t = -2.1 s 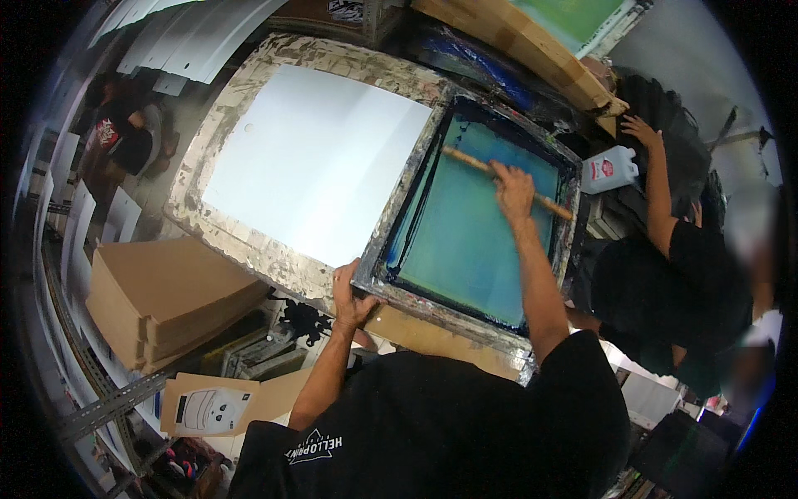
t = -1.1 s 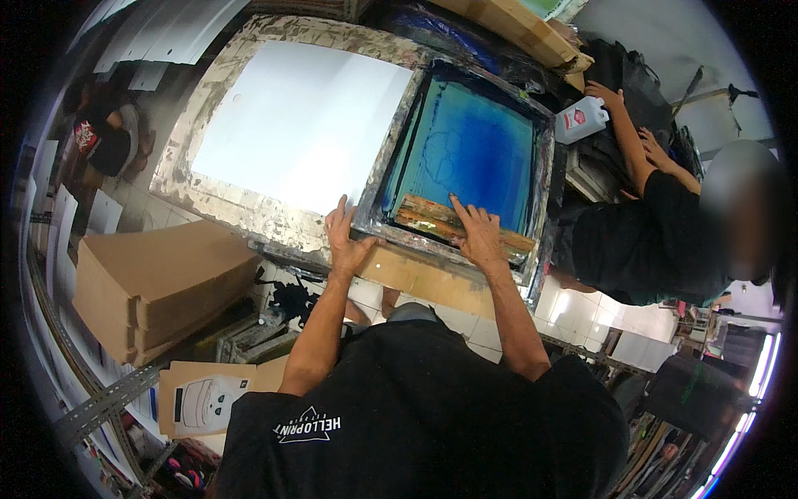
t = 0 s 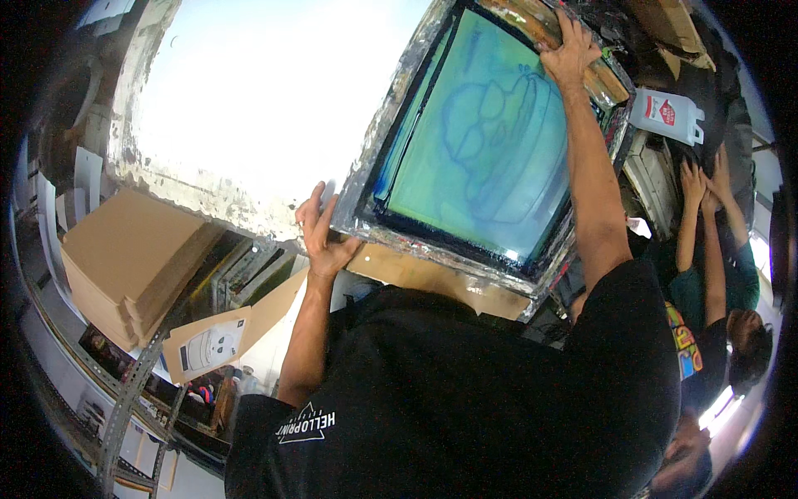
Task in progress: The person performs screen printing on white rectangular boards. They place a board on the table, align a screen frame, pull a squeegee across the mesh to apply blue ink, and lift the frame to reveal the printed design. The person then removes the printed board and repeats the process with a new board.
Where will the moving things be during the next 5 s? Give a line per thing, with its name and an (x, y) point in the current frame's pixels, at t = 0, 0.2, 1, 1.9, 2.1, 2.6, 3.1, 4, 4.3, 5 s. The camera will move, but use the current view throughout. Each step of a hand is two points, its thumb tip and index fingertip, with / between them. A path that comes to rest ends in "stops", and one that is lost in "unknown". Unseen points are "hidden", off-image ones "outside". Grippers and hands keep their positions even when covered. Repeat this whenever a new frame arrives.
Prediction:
wooden squeegee: (564, 45) (575, 38) (626, 54) stops
screen printing frame with green mesh: (489, 143) (488, 138) (628, 223) (732, 148) (726, 122) (694, 88) (679, 81) (702, 75) (737, 120) hidden
white board with brown back: (131, 247) (131, 247) (131, 247) (131, 247) (129, 259) (126, 250) (119, 273) (151, 253) (252, 195) (352, 128)
left hand: (359, 228)/(338, 194) (361, 229)/(335, 196) (372, 243)/(251, 118) (121, 258)/(105, 276) (120, 262)/(105, 274) (123, 232)/(117, 236) (133, 296)/(128, 293) (301, 312)/(303, 301) (440, 267)/(452, 238) (393, 150)/(365, 87)
right hand: (544, 42)/(559, 11) (545, 31)/outside (611, 304)/(661, 281) unknown

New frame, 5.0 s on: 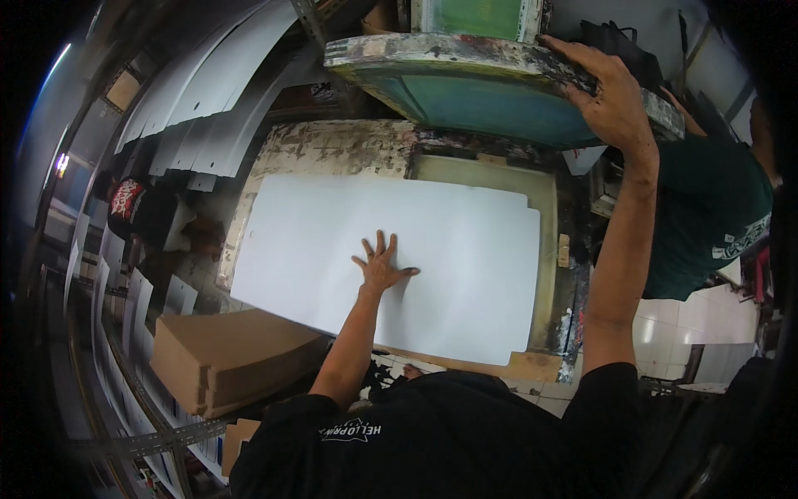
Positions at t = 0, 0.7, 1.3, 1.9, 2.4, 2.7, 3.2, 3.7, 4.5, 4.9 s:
wooden squeegee: (481, 132) (481, 132) (481, 132) (481, 132) (486, 137) (487, 152) (477, 282) (475, 301) (490, 206) (495, 154)
screen printing frame with green mesh: (493, 90) (510, 94) (484, 170) (478, 231) (469, 238) (471, 238) (477, 230) (478, 230) (473, 232) (469, 236)
white board with brown back: (389, 264) (420, 237) (337, 225) stops
left hand: (417, 273)/(392, 236) (444, 247)/(423, 208) (429, 230)/(378, 196) (403, 319)/(377, 299) (410, 326)/(377, 306) (409, 323)/(380, 302) (404, 317)/(381, 299) (405, 316)/(381, 295) (405, 327)/(382, 303) (400, 330)/(381, 309)
right hand: (565, 81)/(548, 40) (557, 78)/(548, 34) (548, 223)/(538, 173) (491, 220)/(490, 180) (487, 143)/(479, 124) (486, 157)/(476, 141) (483, 285)/(471, 266) (480, 303)/(465, 273) (492, 216)/(484, 186) (490, 163)/(482, 136)

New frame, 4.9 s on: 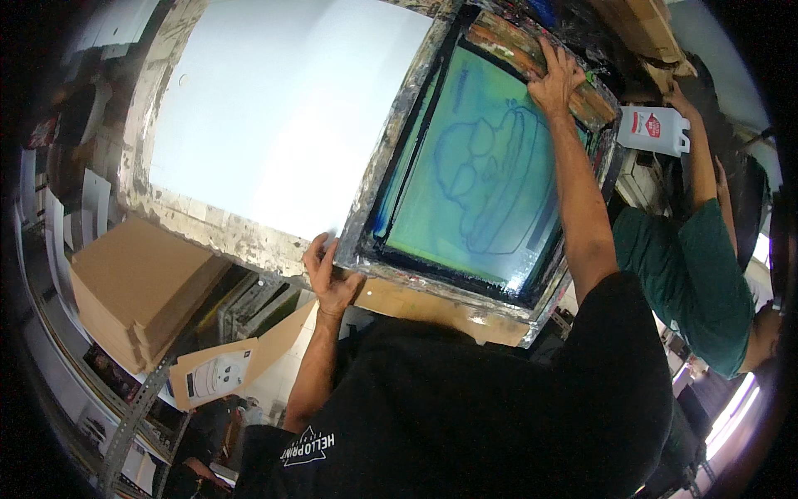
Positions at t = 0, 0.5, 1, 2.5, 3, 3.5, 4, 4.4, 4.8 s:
wooden squeegee: (544, 67) (547, 52) (666, 163) hidden hidden hidden hidden hidden hidden
screen printing frame with green mesh: (476, 162) (489, 162) (591, 235) (635, 100) (636, 75) (659, 60) (701, 105) (723, 136) (761, 178)
white board with brown back: (140, 274) (140, 274) (140, 274) (137, 283) (119, 352) (109, 347) (280, 195) (362, 185) (366, 146)
left hand: (361, 268)/(338, 240) (353, 262)/(331, 237) (362, 251)/(253, 184) (135, 274)/(122, 275) (137, 375)/(128, 370) (233, 392)/(216, 396) (470, 280)/(487, 254) (429, 204)/(411, 140) (416, 138)/(379, 80)
right hand: (528, 71)/(538, 38) (535, 43)/(546, 8) (588, 322)/(611, 287) (727, 238)/(750, 195) (738, 208)/(757, 175) unknown

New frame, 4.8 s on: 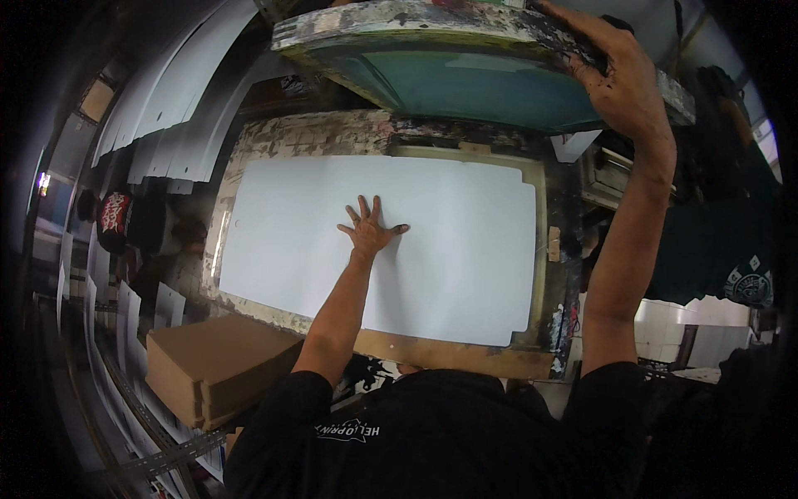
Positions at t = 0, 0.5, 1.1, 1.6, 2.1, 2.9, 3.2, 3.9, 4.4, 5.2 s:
screen printing frame with green mesh: (474, 72) (483, 78) (468, 77) (465, 68) (461, 57) (459, 51) (460, 53) (449, 65) (485, 100) (452, 228)
white board with brown back: (377, 247) (399, 229) (390, 238) (395, 233) (396, 239) (396, 239) (395, 238) (399, 237) (402, 237) (312, 228)
left hand: (408, 231)/(374, 199) (420, 214)/(390, 184) (414, 232)/(395, 195) (440, 207)/(418, 170) (467, 211)/(458, 170) (481, 190)/(472, 157) (461, 212)/(437, 176) unknown
right hand: (569, 54)/(549, 3) (567, 50)/(545, 0) (565, 63)/(547, 9) (566, 61)/(544, 2) (570, 57)/outside (564, 44)/outside (566, 46)/outside (594, 62)/(565, 11) (563, 83)/(548, 29) (495, 328)/(484, 288)

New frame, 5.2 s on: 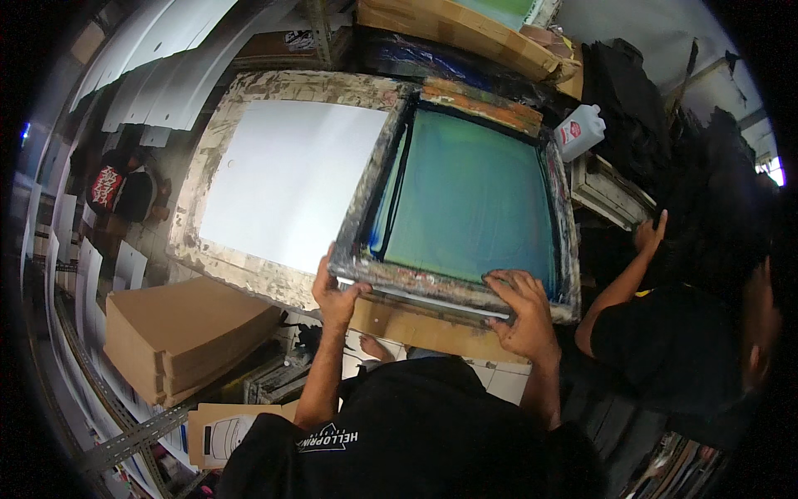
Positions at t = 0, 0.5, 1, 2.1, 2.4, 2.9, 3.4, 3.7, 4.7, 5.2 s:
wooden squeegee: (481, 106) (482, 111) (483, 114) (457, 287) (452, 279) (459, 211) (473, 134) (488, 117) hidden hidden
screen printing frame with green mesh: (464, 202) (453, 210) (454, 208) (462, 214) (460, 212) (451, 209) (447, 214) (455, 217) (528, 119) (515, 90)
left hand: (372, 283)/(336, 244) (371, 296)/(342, 273) (368, 297)/(344, 274) (375, 286)/(350, 262) (374, 287)/(350, 265) (369, 296)/(353, 272) (370, 299)/(349, 280) (363, 302)/(346, 281) (272, 245)/(247, 232) (163, 324)/(142, 339)
right hand: (497, 306)/(494, 264) (479, 118)/(478, 88) (477, 118)/(471, 101) (460, 280)/(451, 248) (461, 284)/(452, 248) (467, 226)/(466, 191) (476, 145)/(475, 113) (473, 127)/(475, 94) (601, 163)/(606, 100) (628, 116)/(628, 83)

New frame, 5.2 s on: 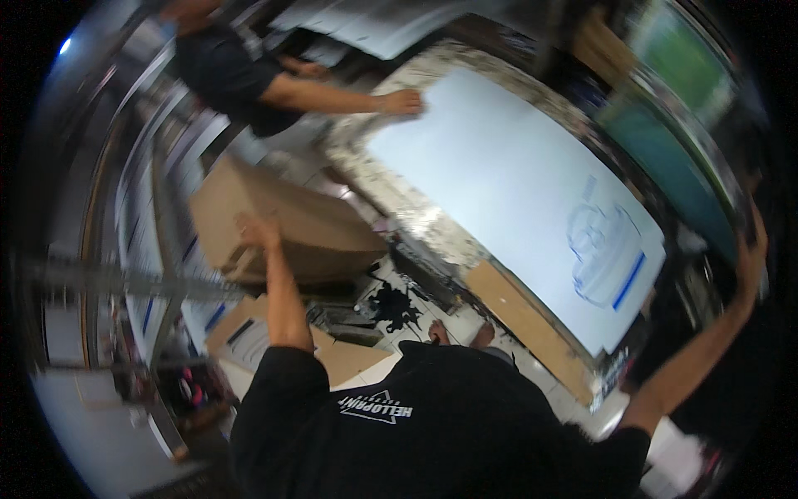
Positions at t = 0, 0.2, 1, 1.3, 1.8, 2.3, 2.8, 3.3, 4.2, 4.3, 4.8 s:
screen printing frame with green mesh: (680, 168) (681, 168) (680, 166) (674, 166) (677, 165) (676, 157) (678, 151) (690, 148) (705, 151) (704, 151) (713, 157)
white board with brown back: (281, 218) (271, 218) (282, 213) (291, 214) (254, 214) (212, 198) (411, 153) (476, 202) (525, 210) (532, 208) (551, 209)
left hand: (276, 209)/(245, 211) (283, 218)/(250, 215) (295, 204)/(272, 193) (275, 220)/(267, 215) (234, 253)/(223, 248) (207, 291)/(192, 283) (418, 280)/(429, 267) (568, 325)/(589, 301) (549, 238)/(546, 192) (556, 236)/(552, 190) (565, 233)/(560, 187)
right hand: (743, 224)/(750, 199) (749, 219)/(756, 198) (739, 229)/(752, 205) (736, 228)/(748, 203) (742, 216)/(751, 192) (742, 201)/(750, 176) (742, 192)/(747, 166) (742, 193)/(748, 163) stops

